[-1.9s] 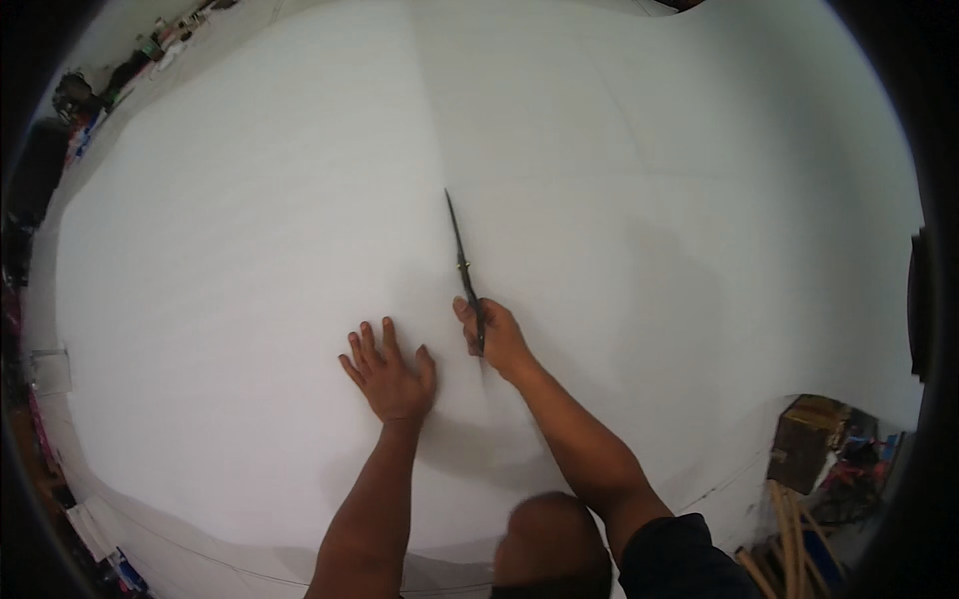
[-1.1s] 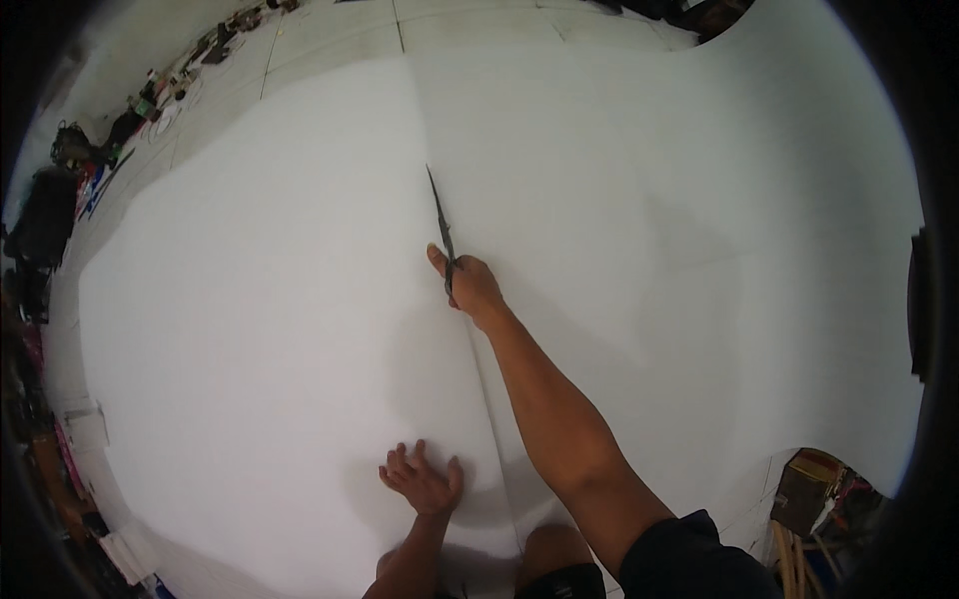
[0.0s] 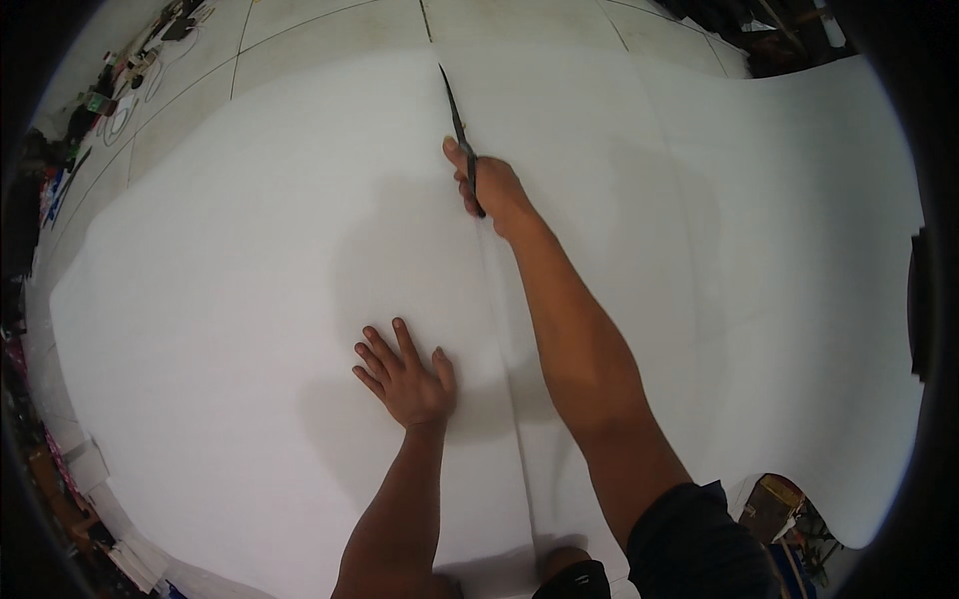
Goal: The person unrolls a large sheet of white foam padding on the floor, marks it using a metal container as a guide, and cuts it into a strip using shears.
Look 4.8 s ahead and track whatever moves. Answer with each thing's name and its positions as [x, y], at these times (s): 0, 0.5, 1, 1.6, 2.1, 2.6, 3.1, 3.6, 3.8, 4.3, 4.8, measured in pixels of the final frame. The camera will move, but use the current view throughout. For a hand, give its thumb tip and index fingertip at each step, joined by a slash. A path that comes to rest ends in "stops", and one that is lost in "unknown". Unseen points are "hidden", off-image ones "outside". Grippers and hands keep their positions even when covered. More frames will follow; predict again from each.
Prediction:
black tailor's shears: [462, 138] [480, 95] [606, 511] [589, 585] [528, 589] outside stops
long white foam sheet on a roll: [674, 299] [674, 299] [674, 299] [674, 299] [674, 299] [674, 299] [676, 522] [683, 512] [684, 511] [774, 447] hidden
left hand: [433, 353]/[393, 322] [434, 349]/[395, 318] [404, 369]/[371, 337] outside outside outside outside outside outside outside outside
right hand: [442, 144]/[461, 182] [445, 105]/[471, 138] [586, 538]/[601, 525] [586, 585]/[592, 578] [577, 581]/[580, 567] [536, 578]/[527, 576] [530, 582]/[535, 570] [528, 571]/[535, 561] [539, 574]/[540, 562] [645, 526]/[660, 509] unknown

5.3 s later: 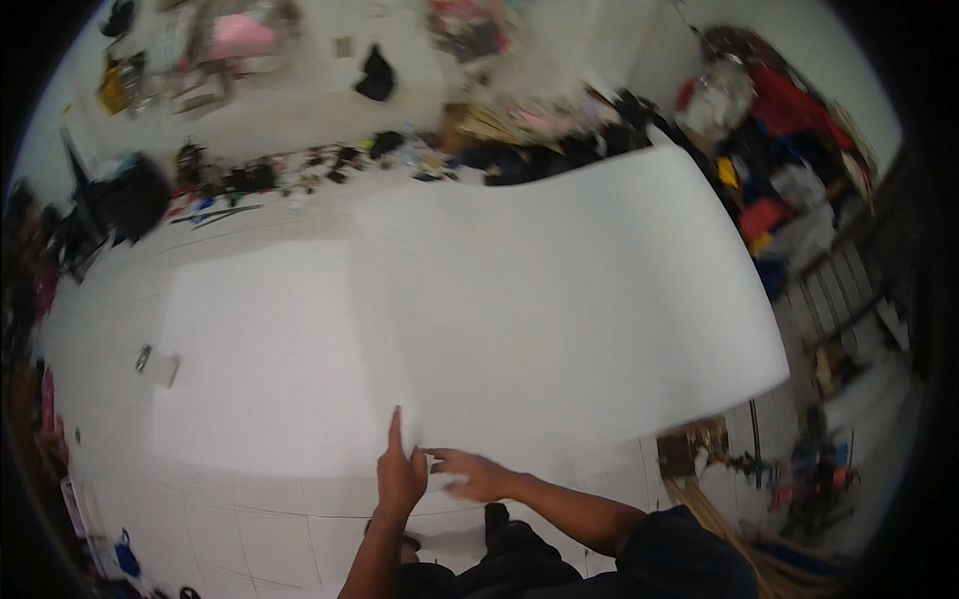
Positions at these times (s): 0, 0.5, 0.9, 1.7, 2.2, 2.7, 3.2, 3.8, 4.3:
long white foam sheet on a roll: [569, 314] [511, 282] [489, 291] [274, 318] [182, 331] [130, 298] [123, 304] [143, 330] [226, 341]
left hand: [420, 454]/[395, 409] [251, 520]/[245, 496] [142, 542]/[145, 543] [63, 462]/[64, 463] [79, 349]/[85, 350] [98, 291]/[105, 299] [106, 255]/[111, 274] [115, 299]/[121, 311] [149, 286]/[157, 296]
right hand: [445, 473]/[435, 463] [318, 353]/[351, 341] [290, 318]/[305, 316] [157, 319]/[169, 315] [123, 325]/[130, 321] [92, 296]/[98, 294] [63, 286]/[68, 282] [86, 342]/[89, 339] [132, 376]/[136, 377]

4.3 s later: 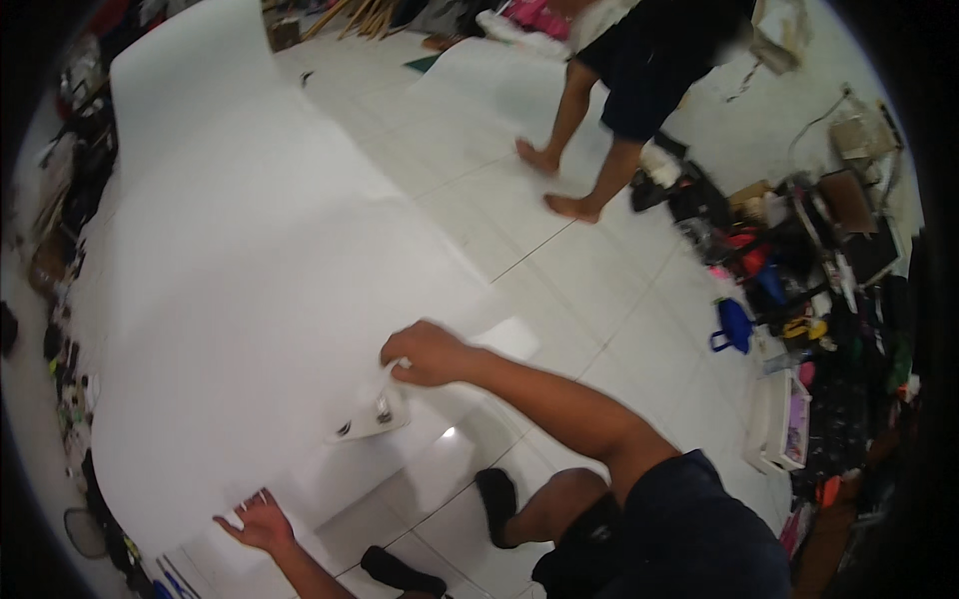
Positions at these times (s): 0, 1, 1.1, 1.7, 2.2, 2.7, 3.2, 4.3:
long white foam sheet on a roll: [240, 292] [260, 292] [277, 312] [289, 331] [303, 335] [296, 359] [318, 333] [347, 342]
rectangular metal can: [375, 415] [360, 419] [360, 413] [368, 418] [417, 479] [432, 495] [428, 502] [428, 502]
left hand: [215, 516]/[227, 489] [291, 458]/[300, 464] [292, 459]/[302, 464] [286, 458]/[295, 463] [289, 456]/[297, 463] [300, 460]/[314, 474] [305, 475]/[317, 489] [333, 501]/[322, 518]
right hand: [399, 373]/[392, 366] [364, 423]/[359, 387] [372, 420]/[370, 378] [383, 422]/[389, 397] [437, 481]/[438, 469] [454, 500]/[452, 488] [487, 314]/[494, 313] [526, 334]/[541, 327]

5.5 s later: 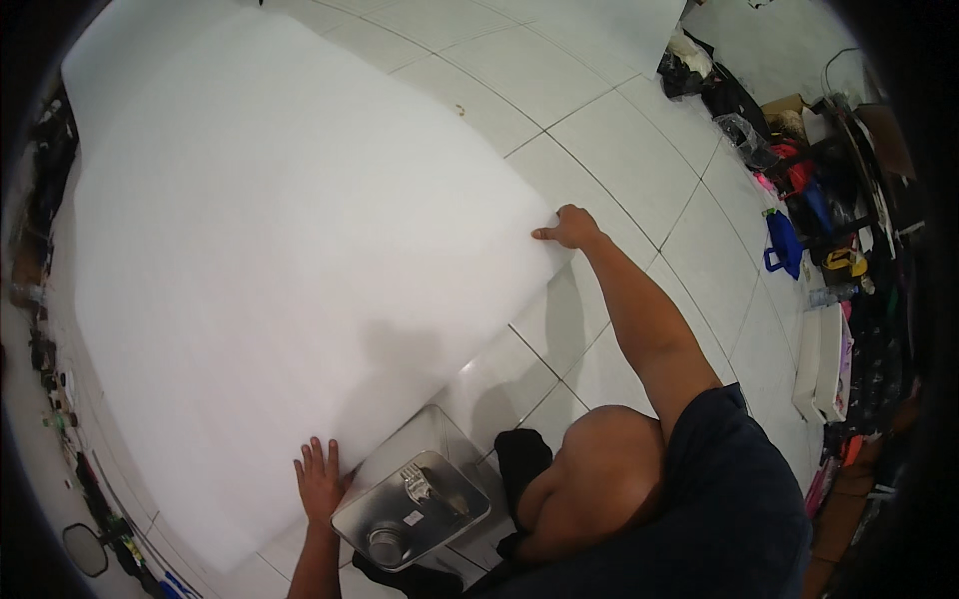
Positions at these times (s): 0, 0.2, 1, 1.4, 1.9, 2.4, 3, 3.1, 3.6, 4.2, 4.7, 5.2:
long white foam sheet on a roll: [285, 255] [283, 235] [189, 173] stops
rectangular metal can: [411, 502] [411, 502] [411, 502] [404, 506] [332, 458] [303, 385] [313, 358] stops
left hand: [352, 477]/[332, 443] [357, 471]/[333, 440] [362, 462]/[339, 431] [362, 459]/[339, 426] [360, 462]/[337, 431] [374, 473]/[346, 445] outside/[319, 575] outside/[249, 593] outside/[346, 590] [466, 117]/[434, 154] outside outside
right hand: [534, 239]/[565, 223] [536, 243]/[565, 229] [429, 496]/[385, 459] [466, 524]/[368, 499] [400, 519]/[290, 458] [331, 428]/[266, 365] [628, 514]/[631, 449] [740, 532]/[740, 494] [812, 408]/[797, 403] [777, 117]/[775, 138] [694, 26]/[702, 38] outside

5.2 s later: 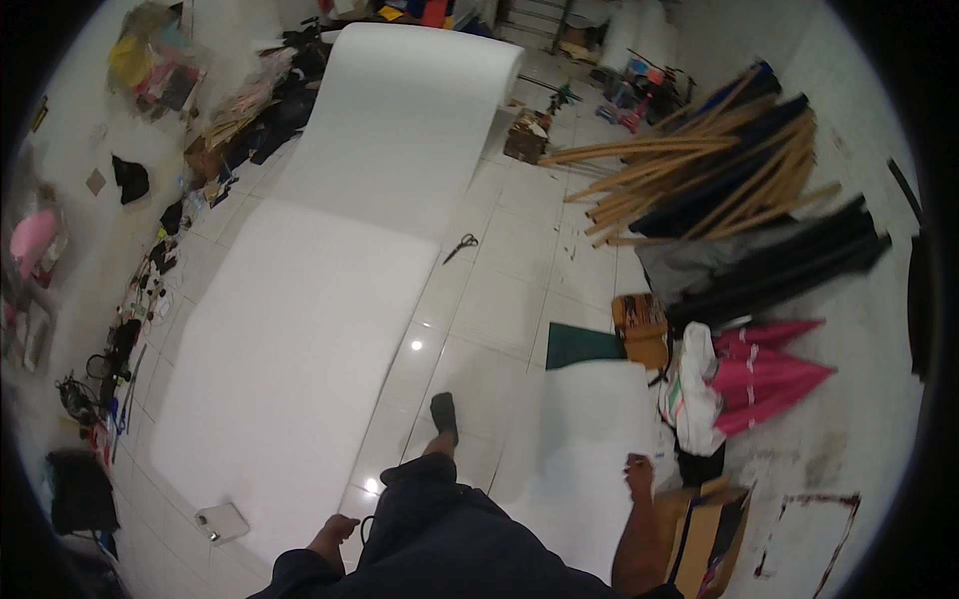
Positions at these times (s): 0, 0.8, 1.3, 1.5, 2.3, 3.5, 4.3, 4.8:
long white foam sheet on a roll: [322, 292] [322, 292] [322, 292] [322, 292] [389, 253] [373, 268] [344, 296] [379, 238]
left hand: [359, 521]/[350, 529] [413, 385]/[417, 396] [413, 253]/[414, 266] [422, 237]/[426, 250] [401, 291]/[408, 300] [400, 296]/[401, 297] [404, 293]/[407, 301] [429, 259]/[421, 264]
right hand: [623, 455]/[624, 457] [574, 247]/[579, 250] [496, 197]/[493, 197] [482, 218]/[476, 218] [434, 241]/[423, 243] [430, 260]/[425, 258] [431, 258]/[427, 257] [467, 245]/[460, 243]

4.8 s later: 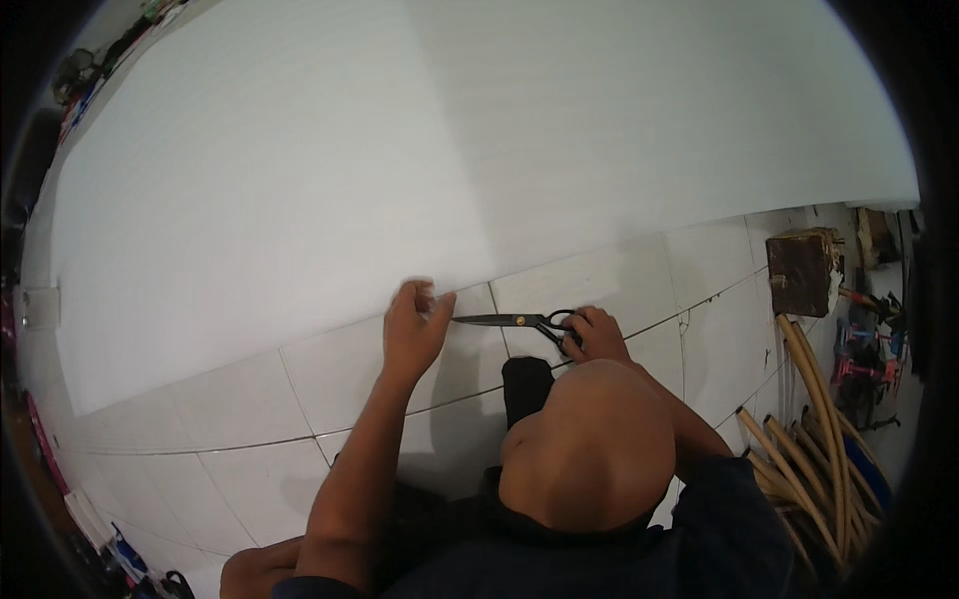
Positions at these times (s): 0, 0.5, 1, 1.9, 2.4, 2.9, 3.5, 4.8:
black tailor's shears: [524, 320] [567, 344] [529, 349] [493, 322] [493, 315] [481, 277] [473, 226] [443, 117]
left hand: [456, 298]/[435, 284] [467, 291]/[458, 235] [468, 293]/[466, 250] [467, 286]/[463, 270] [464, 283]/[462, 273] [465, 290]/[463, 276] [464, 292]/[464, 275] [477, 310]/[467, 267]
right hand: [573, 340]/[569, 320] [599, 379]/[598, 364] [546, 387]/[546, 388] [494, 350]/[508, 367] [497, 348]/[506, 365] [481, 309]/[493, 325] [471, 246]/[484, 276] [435, 116]/[454, 151]

